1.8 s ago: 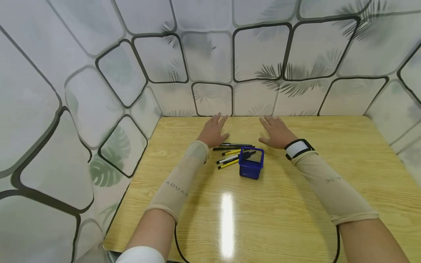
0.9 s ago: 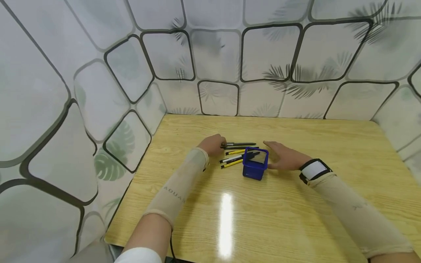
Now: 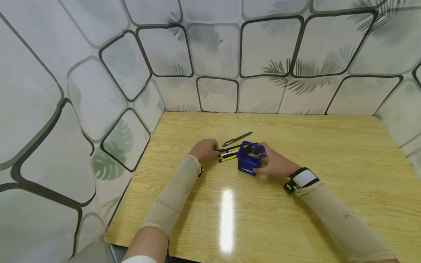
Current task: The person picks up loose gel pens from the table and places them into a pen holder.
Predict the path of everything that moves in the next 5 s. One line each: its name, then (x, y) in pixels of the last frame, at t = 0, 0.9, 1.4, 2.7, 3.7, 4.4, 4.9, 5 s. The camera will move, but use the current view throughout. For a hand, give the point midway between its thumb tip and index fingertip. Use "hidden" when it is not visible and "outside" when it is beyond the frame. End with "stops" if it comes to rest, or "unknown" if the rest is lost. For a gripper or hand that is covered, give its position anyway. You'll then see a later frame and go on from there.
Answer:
black gel pen: (234, 148) (230, 136) (240, 129) (245, 148) stops
white gel pen with black grip: (235, 153) (235, 153) (235, 153) (235, 153) (235, 151) (230, 136) (243, 126) (242, 129)
left hand: (219, 152) (219, 132) (228, 125) (227, 121) (221, 156) (217, 139) (222, 127) (223, 128)

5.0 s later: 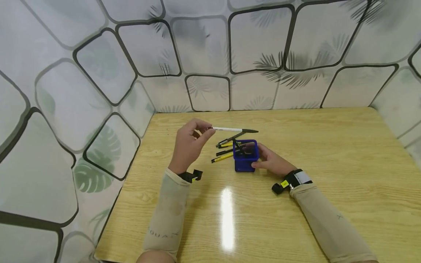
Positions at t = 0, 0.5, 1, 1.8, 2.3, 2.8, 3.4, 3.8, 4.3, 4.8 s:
white gel pen with black grip: (234, 129) (232, 136) (232, 139) (241, 150) stops
left hand: (214, 129) (217, 131) (218, 131) (217, 126) (219, 136) (218, 148) (217, 160) stops

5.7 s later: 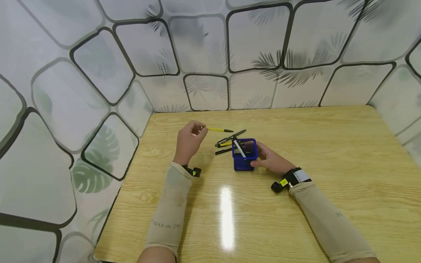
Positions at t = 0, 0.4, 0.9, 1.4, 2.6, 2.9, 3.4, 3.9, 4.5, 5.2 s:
yellow gel pen: (219, 130) (219, 126) (222, 135) (223, 137) (245, 145) stops
black gel pen: (231, 150) (231, 150) (231, 150) (231, 150) (231, 150) (231, 149) (231, 150) (229, 144) (222, 130) (214, 137)
left hand: (207, 128) (201, 122) (209, 124) (213, 126) (218, 141) (218, 149) (218, 154) (216, 145) (209, 128) (207, 126)

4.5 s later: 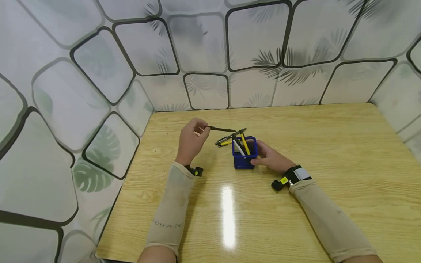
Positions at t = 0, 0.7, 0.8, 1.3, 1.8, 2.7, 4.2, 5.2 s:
black gel pen: (222, 129) (214, 136) (211, 137) (224, 132) (237, 145) (237, 145) (237, 145) hidden
yellow gel pen: (231, 142) (231, 142) (231, 142) (231, 142) (231, 142) (234, 144) (230, 126) (238, 151)
left hand: (209, 127) (206, 125) (208, 122) (209, 125) (217, 122) (224, 150) (209, 126) (216, 132)

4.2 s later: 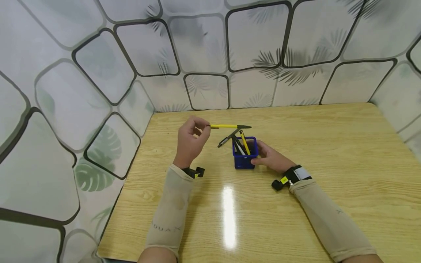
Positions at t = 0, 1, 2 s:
yellow gel pen: (230, 126) (238, 151) (238, 151)
left hand: (209, 126) (216, 132) (218, 141)

